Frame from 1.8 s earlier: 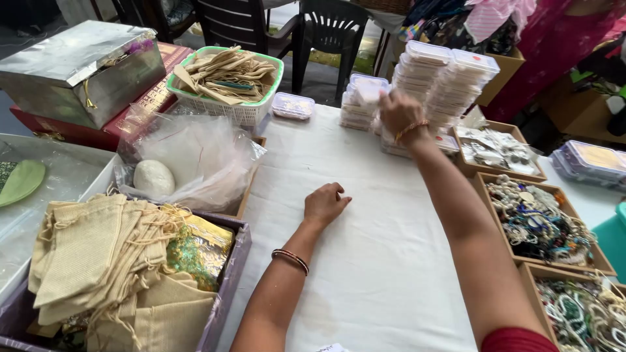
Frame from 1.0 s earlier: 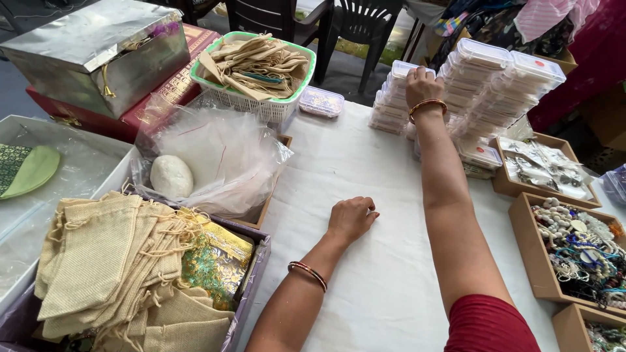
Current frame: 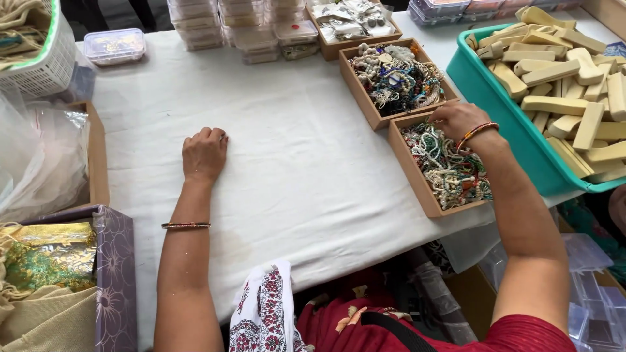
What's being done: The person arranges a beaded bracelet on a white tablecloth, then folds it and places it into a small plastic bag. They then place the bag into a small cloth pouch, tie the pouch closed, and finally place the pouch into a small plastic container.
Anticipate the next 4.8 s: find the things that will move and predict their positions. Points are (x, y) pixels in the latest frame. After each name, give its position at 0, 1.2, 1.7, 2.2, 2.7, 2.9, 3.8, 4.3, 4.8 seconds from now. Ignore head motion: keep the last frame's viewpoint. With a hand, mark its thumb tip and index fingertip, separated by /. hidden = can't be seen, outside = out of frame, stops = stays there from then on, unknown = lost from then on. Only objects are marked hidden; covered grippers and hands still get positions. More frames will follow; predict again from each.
green, white and red beaded bracelet: hidden (303, 103) (293, 131) (262, 130) (236, 134) (235, 138) (242, 132) stops
left hand: (226, 138)/(222, 138) (218, 141)/(214, 136) (279, 160)/(268, 139) (187, 134)/(194, 131) (204, 139)/(184, 126) (201, 140)/(181, 127) (281, 138)/(293, 123) (320, 164)/(297, 137) (201, 134)/(175, 124)
right hand: (436, 125)/(432, 122) (318, 53)/(319, 50) (330, 125)/(330, 115) (326, 117)/(324, 111) (230, 160)/(228, 119) (224, 152)/(226, 122) (251, 55)/(243, 59) (244, 54)/(248, 47) (267, 129)/(272, 107)

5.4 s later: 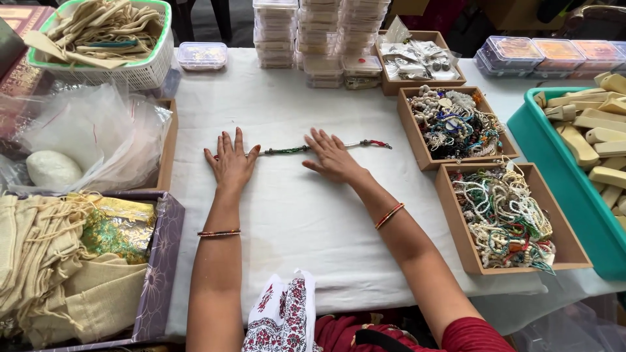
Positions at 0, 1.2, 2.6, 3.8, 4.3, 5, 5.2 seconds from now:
green, white and red beaded bracelet: (298, 150) (297, 147) (313, 146) (311, 142) (312, 144) (309, 143) (307, 144)
left hand: (260, 146)/(239, 129) (247, 136)/(223, 125) (257, 135)/(229, 124) (283, 153)/(266, 122) (276, 150)/(262, 125) (237, 140)/(223, 136) (262, 145)/(243, 129)
right hand: (303, 163)/(304, 134) (325, 151)/(329, 132) (349, 140)/(363, 126) (324, 147)/(332, 120) (353, 138)/(362, 120) (362, 117)/(382, 107) (319, 147)/(322, 124)

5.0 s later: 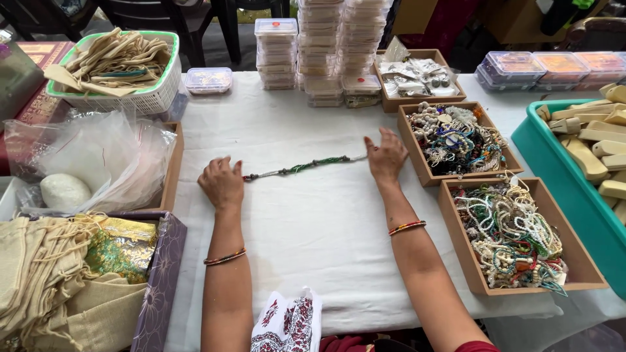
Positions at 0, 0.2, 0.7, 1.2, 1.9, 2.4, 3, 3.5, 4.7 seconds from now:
green, white and red beaded bracelet: (311, 164) (309, 165) (310, 164) (309, 168) (310, 169) (310, 164) (312, 162) (326, 160) (337, 161)
left hand: (242, 162)/(229, 159) (266, 166)/(248, 151) (263, 175)/(246, 160) (261, 170)/(245, 158) (273, 173)/(258, 155) (273, 173)/(258, 154) (275, 172)/(261, 152) (259, 169)/(262, 172) (267, 172)/(268, 171)
right hand: (364, 138)/(384, 127) (321, 168)/(324, 145) (360, 150)/(365, 151) (354, 145)/(371, 133) (351, 149)/(347, 144) (331, 163)/(328, 149) (320, 171)/(324, 151) (328, 167)/(333, 147) (291, 184)/(294, 155)

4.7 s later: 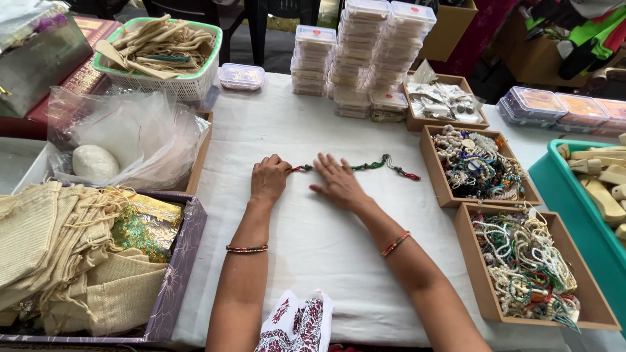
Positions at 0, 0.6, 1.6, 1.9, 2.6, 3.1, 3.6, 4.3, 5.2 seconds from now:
green, white and red beaded bracelet: (358, 167) (359, 167) (318, 165) (319, 166) (333, 170) (338, 160) (335, 182) (317, 178) (315, 176)
left hand: (289, 171)/(289, 170) (286, 168)/(288, 168) (235, 147)/(238, 146) (262, 144)/(261, 142) (331, 163)/(328, 151) (341, 156)/(348, 144) (322, 149)/(323, 136) (279, 166)/(280, 159) (274, 174)/(276, 172)
right hand: (310, 184)/(316, 157) (299, 189)/(300, 163) (374, 171)/(377, 166) (372, 157)/(375, 157) (349, 156)/(337, 149) (321, 188)/(324, 162) (345, 179)/(335, 167) (337, 175)/(344, 179) (352, 176)/(350, 172)

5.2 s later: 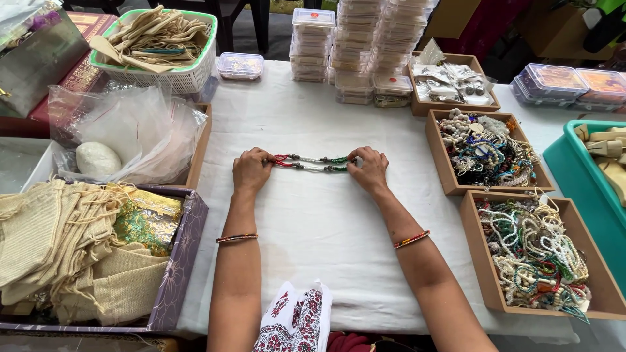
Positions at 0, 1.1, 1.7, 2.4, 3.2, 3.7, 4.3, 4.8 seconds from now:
green, white and red beaded bracelet: (313, 164) (316, 158) (318, 159) (328, 157) (327, 156) (334, 153) stops
left hand: (272, 163)/(274, 161) (281, 164)/(280, 163) (290, 160)/(289, 153) (313, 172)/(307, 147) (316, 174)/(312, 149) (317, 174)/(313, 149) (317, 176)/(314, 150) (319, 173)/(315, 144)
right hand: (351, 164)/(349, 160) (328, 163)/(341, 135) (335, 153)/(353, 127) (355, 146)/(365, 124) (333, 160)/(342, 136) (357, 143)/(366, 131) (353, 140)/(366, 121) (342, 153)/(359, 132)

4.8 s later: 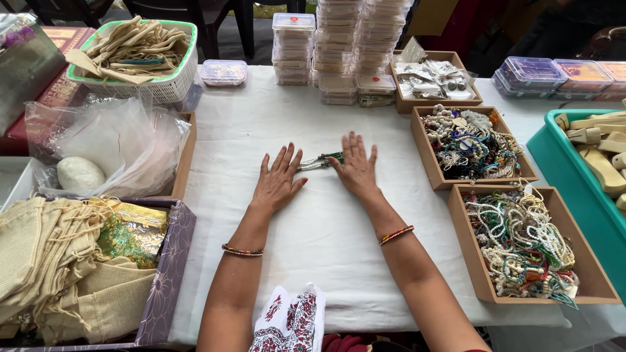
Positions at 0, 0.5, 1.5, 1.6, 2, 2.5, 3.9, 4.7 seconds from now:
green, white and red beaded bracelet: (320, 161) (318, 163) (336, 157) (342, 150) (316, 163) (315, 175) (322, 159) (335, 152)
left hand: (307, 179)/(302, 150) (303, 174)/(299, 153) (269, 147)/(270, 155) (267, 147)/(268, 154) (226, 148)/(229, 154) (282, 158)/(262, 135) (255, 147)/(241, 148) (284, 166)/(276, 150)
right hand: (330, 159)/(346, 137) (330, 163)/(337, 151) (351, 146)/(358, 146) (364, 141)/(370, 140) (354, 165)/(351, 156) (344, 160)/(347, 144) (376, 140)/(390, 128) (353, 149)/(353, 149)

